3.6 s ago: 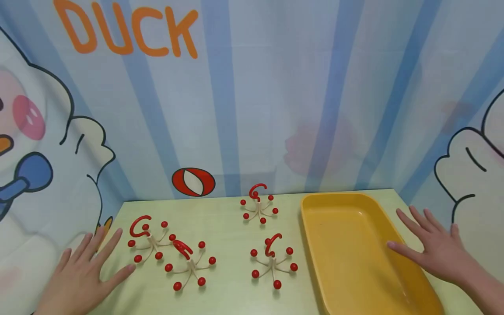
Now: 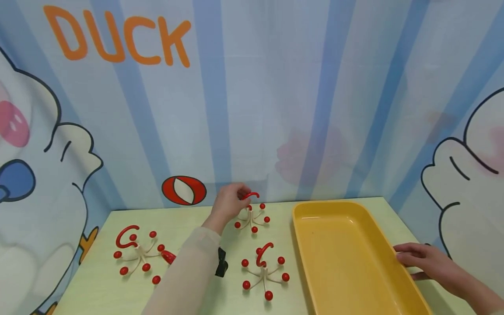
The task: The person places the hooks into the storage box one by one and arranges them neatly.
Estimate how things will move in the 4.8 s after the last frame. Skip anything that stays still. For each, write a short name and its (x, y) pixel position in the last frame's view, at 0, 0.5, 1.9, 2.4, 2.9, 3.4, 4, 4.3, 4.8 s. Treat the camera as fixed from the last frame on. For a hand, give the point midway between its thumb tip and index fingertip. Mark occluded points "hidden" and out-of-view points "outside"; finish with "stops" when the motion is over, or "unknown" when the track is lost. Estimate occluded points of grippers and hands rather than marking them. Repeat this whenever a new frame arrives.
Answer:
white multi-prong hanger with red hook and red ball tips: (250, 215) (250, 216) (292, 207) (313, 216) (318, 221) (318, 224) (317, 228) stops
left hand: (251, 194) (251, 194) (293, 181) (315, 188) (322, 194) (323, 199) (321, 203) stops

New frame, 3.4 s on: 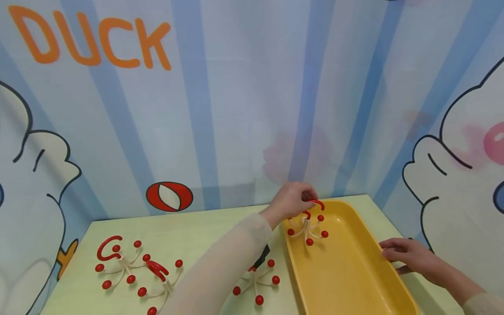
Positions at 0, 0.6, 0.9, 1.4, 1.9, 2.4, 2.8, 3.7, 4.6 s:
left hand: (311, 200) (309, 204) (307, 205) (305, 205) (305, 201) (299, 202) (284, 208) (250, 237) (250, 249)

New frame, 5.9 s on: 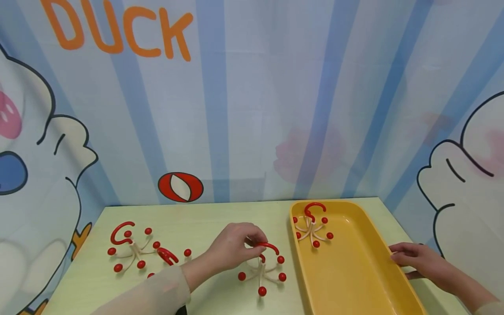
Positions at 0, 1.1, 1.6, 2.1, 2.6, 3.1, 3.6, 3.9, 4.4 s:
white multi-prong hanger with red hook and red ball tips: (261, 268) (296, 244) (315, 244) (333, 244) (350, 237) (352, 231) (350, 229) (348, 231) (348, 235)
left hand: (264, 240) (300, 217) (321, 217) (341, 218) (356, 212) (358, 207) (355, 206) (355, 208) (353, 211)

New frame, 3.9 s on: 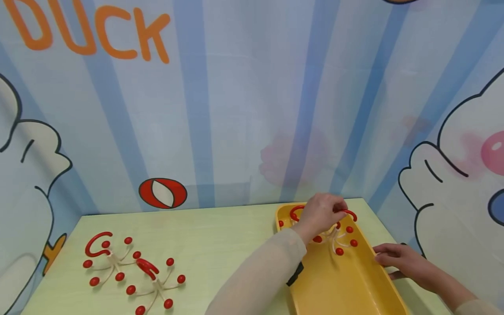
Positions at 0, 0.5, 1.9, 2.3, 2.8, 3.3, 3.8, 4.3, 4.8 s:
left hand: (340, 210) (338, 213) (334, 210) (330, 209) (306, 209) (276, 207) (236, 207) (201, 209) (179, 222)

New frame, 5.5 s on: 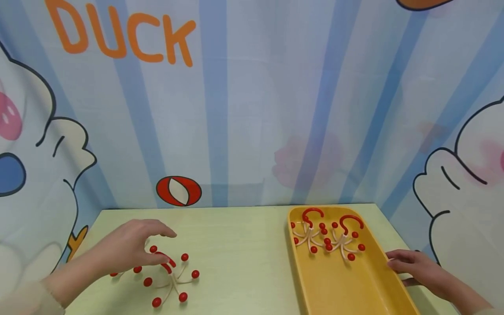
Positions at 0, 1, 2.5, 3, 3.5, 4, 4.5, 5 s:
white multi-prong hanger with red hook and red ball tips: (172, 277) (170, 274) (206, 256) (226, 253) (241, 247) (273, 246) (302, 247) (318, 248)
left hand: (180, 243) (175, 252) (209, 229) (228, 223) (244, 217) (273, 215) (301, 216) (316, 217)

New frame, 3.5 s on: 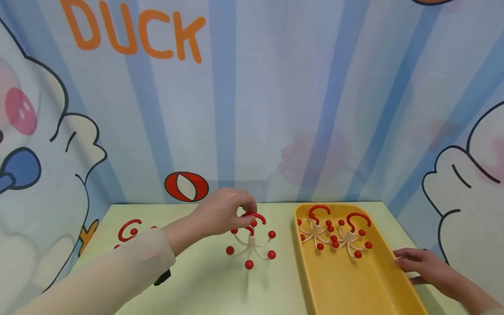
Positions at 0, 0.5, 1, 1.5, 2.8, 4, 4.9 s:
white multi-prong hanger with red hook and red ball tips: (251, 241) (281, 241) (310, 243) (325, 244) (331, 261) (329, 265) (329, 266)
left hand: (252, 213) (280, 212) (308, 213) (323, 214) (331, 234) (327, 239) (294, 229)

